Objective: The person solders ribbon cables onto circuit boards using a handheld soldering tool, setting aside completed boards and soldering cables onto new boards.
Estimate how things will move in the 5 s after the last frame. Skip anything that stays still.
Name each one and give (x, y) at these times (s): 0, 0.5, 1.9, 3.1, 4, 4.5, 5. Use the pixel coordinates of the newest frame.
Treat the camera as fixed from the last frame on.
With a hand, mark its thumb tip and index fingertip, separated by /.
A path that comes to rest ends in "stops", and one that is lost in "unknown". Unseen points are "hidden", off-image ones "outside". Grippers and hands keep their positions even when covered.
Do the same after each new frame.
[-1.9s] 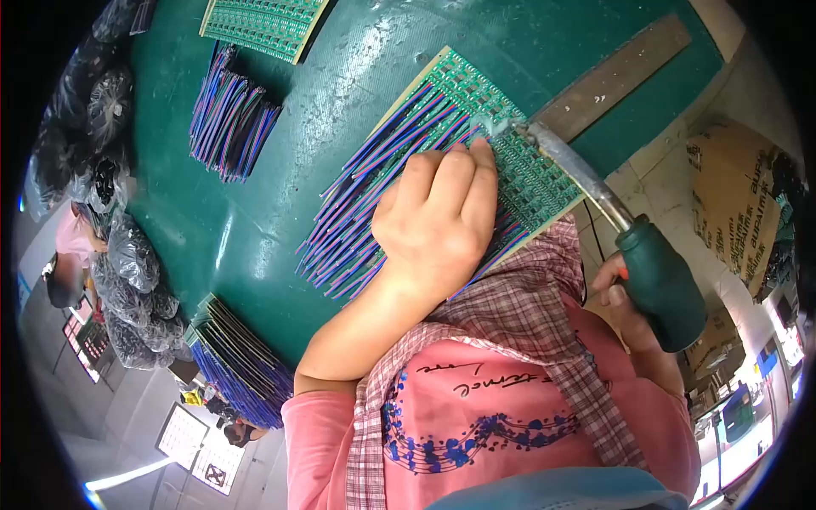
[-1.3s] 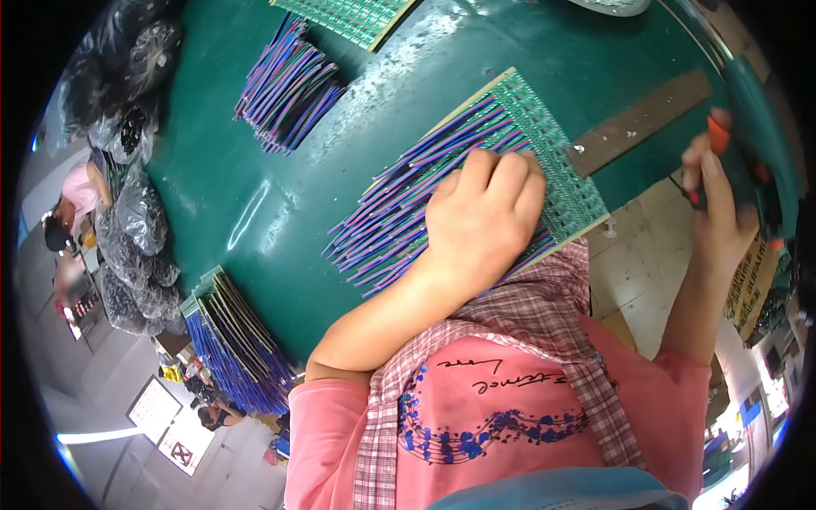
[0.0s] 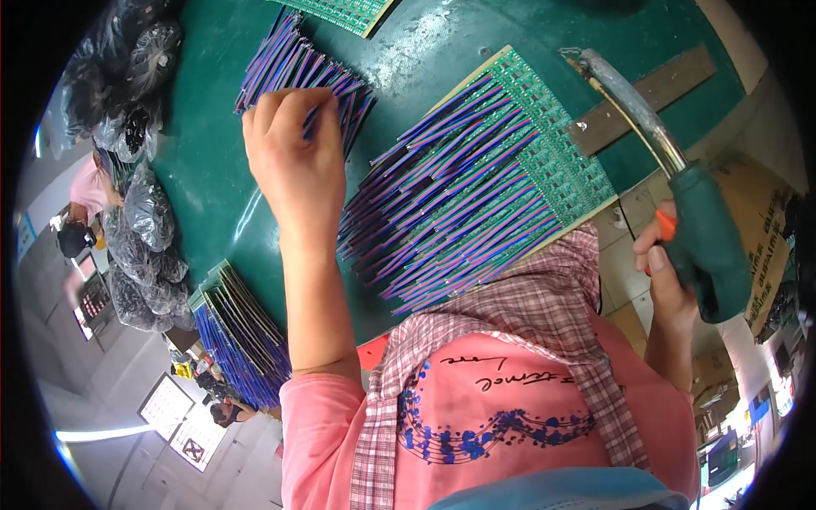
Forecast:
green soldering gun: (704, 229) (691, 244) (652, 291) (652, 295) (670, 285) (668, 283) (657, 293)
short ribbon cable: (314, 115) (291, 97) (522, 142) (522, 141) (523, 140) (496, 168) hidden
short ribbon cable: hidden hidden hidden hidden hidden (358, 109) (520, 164)
left hand: (327, 103)/(323, 92) (302, 93)/(298, 89) (517, 160)/(537, 143) (517, 161)/(535, 144) (523, 168)/(535, 146) (360, 115)/(354, 111) (514, 175)/(519, 164)
right hand: (646, 247)/(659, 192) (637, 263)/(639, 234) (605, 295)/(610, 285) (607, 296)/(611, 288) (616, 299)/(621, 271) (619, 297)/(618, 271) (604, 303)/(608, 276)

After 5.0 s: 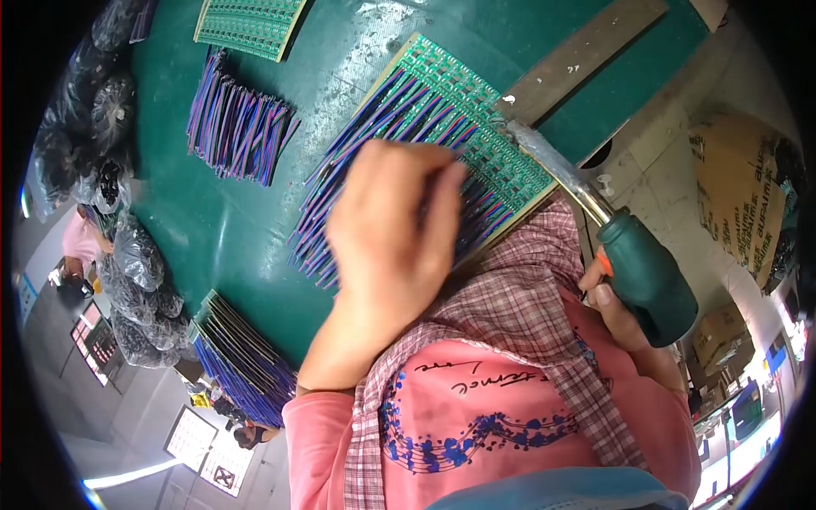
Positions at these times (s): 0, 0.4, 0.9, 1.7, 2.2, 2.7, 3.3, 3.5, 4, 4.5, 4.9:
green soldering gun: (643, 270) (635, 274) (640, 275) (637, 277) (633, 278) (646, 273) (659, 261) (656, 271) (644, 275) stops
short ribbon cable: (456, 156) (478, 137) (476, 136) (475, 137) (472, 136) (469, 134) (450, 174) hidden hidden hidden hidden
short ribbon cable: hidden hidden hidden hidden hidden hidden (298, 127) (286, 131) (482, 152) (477, 143) (477, 143)
left hand: (442, 171)/(442, 159) (461, 159)/(473, 141) (460, 157)/(471, 142) (463, 160)/(474, 139) (469, 164)/(475, 142) (470, 158)/(476, 147) (298, 139)/(288, 131) (279, 135)/(274, 130) (472, 174)/(479, 156) stops
right hand: (583, 288)/(585, 258) (574, 293)/(581, 266) (593, 283)/(589, 261) (587, 285)/(590, 276) (584, 284)/(591, 274) (587, 290)/(592, 279) (604, 286)/(609, 241) (597, 293)/(602, 251) (586, 290)/(589, 258) (569, 295)/(580, 262) (579, 290)/(586, 265)

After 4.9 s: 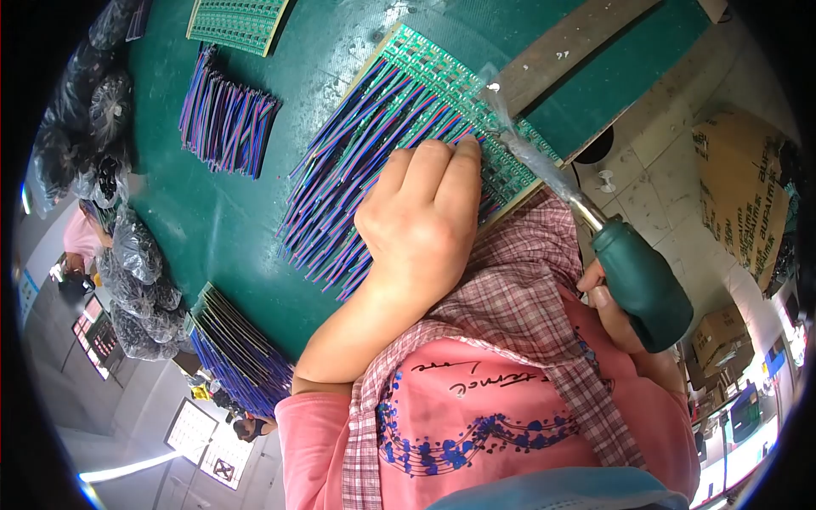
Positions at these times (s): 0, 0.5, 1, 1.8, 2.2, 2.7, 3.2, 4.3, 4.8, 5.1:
green soldering gun: (636, 275) (635, 275) (649, 283) (652, 266) (642, 272) (643, 280) (637, 279) (640, 288) (629, 286) (633, 286)
short ribbon cable: (468, 135) (468, 134) (470, 133) (445, 172) hidden hidden hidden hidden hidden hidden
short ribbon cable: hidden hidden hidden (250, 124) (242, 126) (474, 147) (476, 145) (474, 146) stops
left hand: (455, 164)/(469, 144) (459, 162)/(473, 143) (460, 161)/(473, 143) (252, 126)/(239, 116) (234, 130)/(231, 126) (459, 164)/(469, 151) (460, 173)/(475, 152) stops
right hand: (574, 288)/(581, 262) (585, 286)/(588, 271) (590, 292)/(592, 278) (598, 288)/(599, 255) (588, 290)/(590, 246) (588, 293)/(593, 254) (578, 293)/(580, 278) (579, 299)/(584, 280) (592, 289)/(591, 280) (591, 291)/(589, 281)

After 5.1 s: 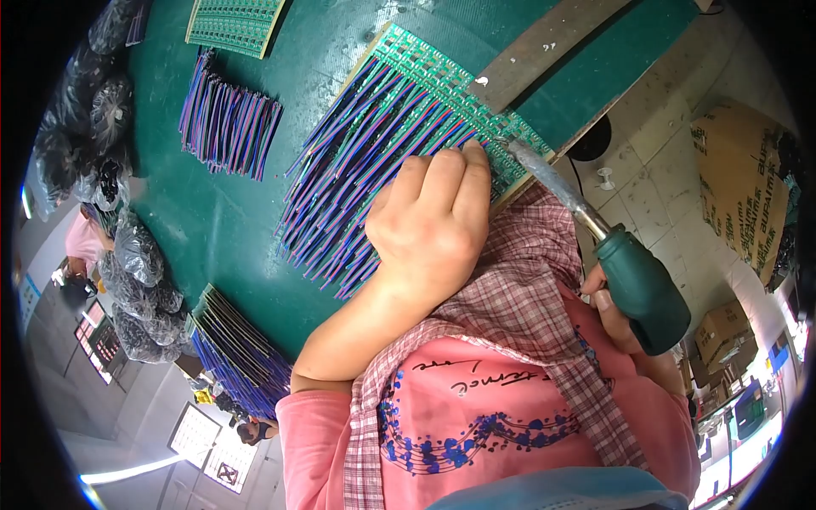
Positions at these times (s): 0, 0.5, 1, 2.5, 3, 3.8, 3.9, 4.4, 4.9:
left hand: (466, 167)/(471, 150) (467, 168)/(479, 146) (467, 170)/(469, 153) (454, 177)/(463, 159) (470, 184)/(477, 157) (469, 176)/(474, 161) (468, 177)/(473, 161) (467, 175)/(473, 163) (463, 173)/(473, 155)
right hand: (594, 287)/(593, 276) (591, 290)/(592, 280) (586, 283)/(588, 273) (601, 288)/(600, 254) (578, 293)/(586, 269) (589, 287)/(590, 273) (574, 289)/(583, 270) (592, 286)/(590, 277) (589, 290)/(590, 275)

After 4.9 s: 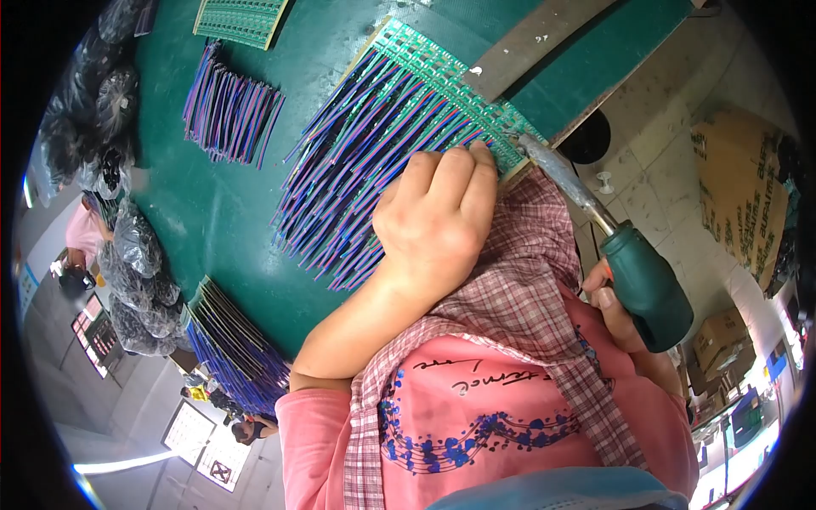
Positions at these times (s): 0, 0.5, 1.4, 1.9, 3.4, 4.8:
green soldering gun: (641, 278) (652, 268) (647, 277) (637, 279) (638, 286) (653, 266)
short ribbon cable: hidden hidden (493, 157) (487, 147) (479, 147) (460, 184)
left hand: (467, 166)/(478, 147) (477, 180)/(485, 157) (466, 168)/(478, 158) (470, 174)/(487, 156) (475, 169)/(485, 157) (299, 119)/(287, 113)

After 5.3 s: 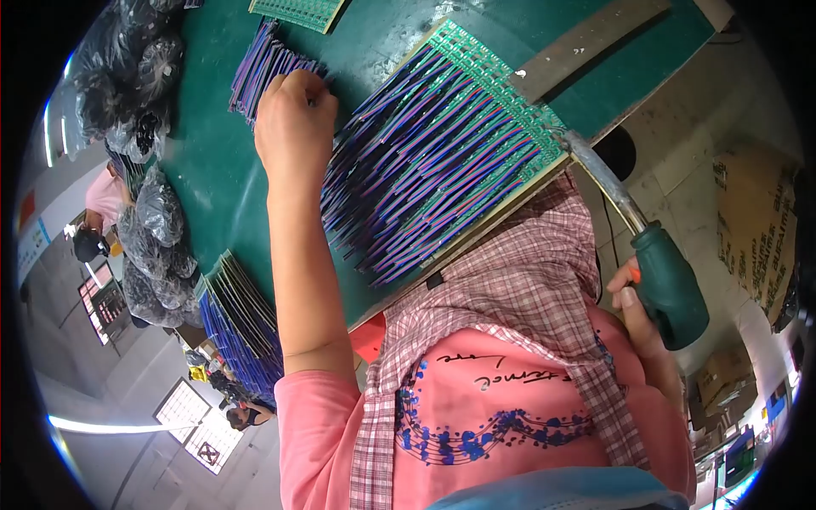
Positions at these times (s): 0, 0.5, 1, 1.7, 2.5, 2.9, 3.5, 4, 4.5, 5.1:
green soldering gun: (666, 278) (664, 280) (657, 293) (653, 296) (657, 302) (665, 300) (696, 266) (698, 229) (724, 226) (739, 228)
circuit board panel with ribbon cables: (436, 150) (436, 150) (436, 150) (436, 150) (436, 150) (436, 150) (436, 150) (436, 150) (424, 128) (302, 225)
flat metal bar: (589, 47) (589, 47) (589, 47) (589, 47) (589, 47) (589, 47) (589, 47) (589, 47) (590, 0) (473, 130)
short ribbon cable: (319, 87) (330, 96) (535, 158) (535, 158) (535, 158) (536, 159) hidden hidden hidden hidden
left hand: (319, 93)/(317, 87) (335, 103)/(336, 86) (517, 175)/(527, 162) (519, 179)/(530, 163) (520, 177)/(533, 165) (524, 177)/(535, 164) (461, 105)/(417, 61) (489, 163)/(443, 98) (545, 53)/(522, 2) (337, 209)/(304, 182)
right hand: (619, 293)/(620, 258) (620, 291)/(621, 256) (620, 297)/(617, 268) (607, 303)/(610, 283) (625, 300)/(620, 291) (619, 306)/(619, 296) (646, 280)/(652, 248) (643, 245)/(654, 206) (670, 245)/(684, 204) (679, 234)/(695, 193)

